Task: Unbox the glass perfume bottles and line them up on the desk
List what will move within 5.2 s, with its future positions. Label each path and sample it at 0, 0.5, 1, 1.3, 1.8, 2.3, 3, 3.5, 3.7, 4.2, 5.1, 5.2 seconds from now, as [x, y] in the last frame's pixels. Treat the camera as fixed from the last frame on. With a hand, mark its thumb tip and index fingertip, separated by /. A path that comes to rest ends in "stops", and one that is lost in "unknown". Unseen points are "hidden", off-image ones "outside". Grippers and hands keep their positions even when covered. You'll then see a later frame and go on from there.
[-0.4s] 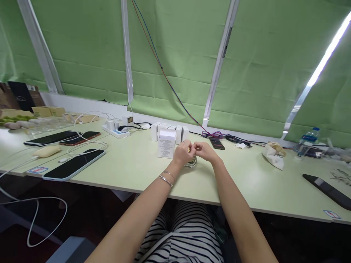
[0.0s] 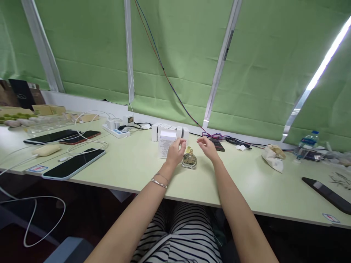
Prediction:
glass perfume bottle with gold cap: [189, 159] [190, 161] [189, 161] [189, 160] [187, 159] [190, 153] [183, 146] hidden hidden hidden hidden hidden
white perfume box with printed text: [166, 145] [166, 145] [166, 145] [166, 145] [167, 146] [174, 150] [183, 158] stops
left hand: [186, 143]/[187, 143] [191, 152]/[193, 149] unknown
right hand: [197, 145]/[194, 141] [195, 145]/[196, 141] [192, 151]/[191, 149] [198, 153]/[191, 151] [190, 163]/[189, 150] [193, 153]/[195, 143] [186, 149]/[184, 140] [185, 153]/[179, 149] [186, 153]/[183, 145] [186, 151]/[186, 143] [191, 146]/[194, 141] [193, 145]/[194, 142]

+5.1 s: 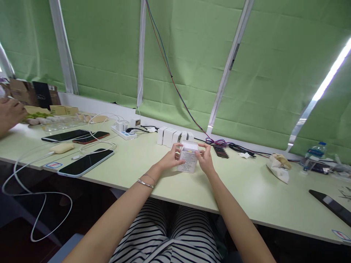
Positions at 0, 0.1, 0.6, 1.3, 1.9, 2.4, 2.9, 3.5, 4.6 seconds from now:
right hand: [197, 151]/[200, 146] [199, 149]/[200, 147] [198, 149]/[197, 147] [197, 149]/[193, 150] stops

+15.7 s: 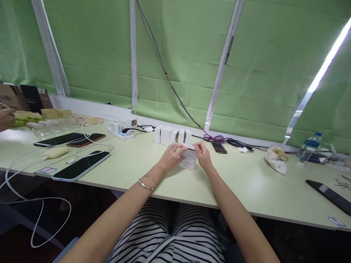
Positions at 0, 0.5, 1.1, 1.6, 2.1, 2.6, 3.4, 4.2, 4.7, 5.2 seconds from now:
white perfume box with printed text: [188, 159] [188, 158] [189, 158] [188, 158] [187, 158] [194, 152] [193, 140] [190, 139] [189, 137] [189, 135]
left hand: [183, 156]/[188, 150] [183, 156]/[188, 151] [183, 156]/[189, 151] [183, 154]/[185, 145] [181, 155]/[184, 148] [177, 156]/[178, 145] unknown
right hand: [195, 146]/[194, 148] [196, 145]/[195, 148] [195, 146]/[195, 149] [195, 149]/[194, 150] [193, 155]/[192, 150] [200, 156]/[199, 145] [192, 144]/[195, 136] [186, 142]/[191, 136] [185, 141]/[189, 135] [184, 139]/[188, 135]

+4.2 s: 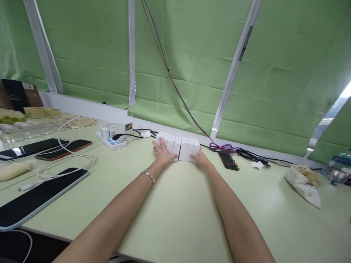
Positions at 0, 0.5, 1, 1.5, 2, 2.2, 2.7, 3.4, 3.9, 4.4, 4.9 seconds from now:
white perfume box with printed text: [195, 150] [194, 147] [193, 144] stops
row of white perfume boxes: [175, 147] [175, 143] [175, 139] [174, 137] stops
left hand: [178, 154]/[159, 138] [176, 150]/[160, 136] [176, 146]/[162, 134] [170, 144]/[154, 134] [171, 143]/[155, 135] [171, 144]/[155, 136] [174, 144]/[155, 135] [176, 144]/[161, 134] [178, 149]/[172, 136] [176, 150]/[172, 136] [175, 151]/[172, 137]
right hand: [191, 154]/[196, 145] [188, 152]/[193, 144] [188, 148]/[193, 143] [183, 149]/[195, 143] [184, 148]/[194, 144] [184, 149]/[195, 144] [184, 148]/[194, 145] [185, 148]/[193, 144] [187, 149]/[193, 145] stops

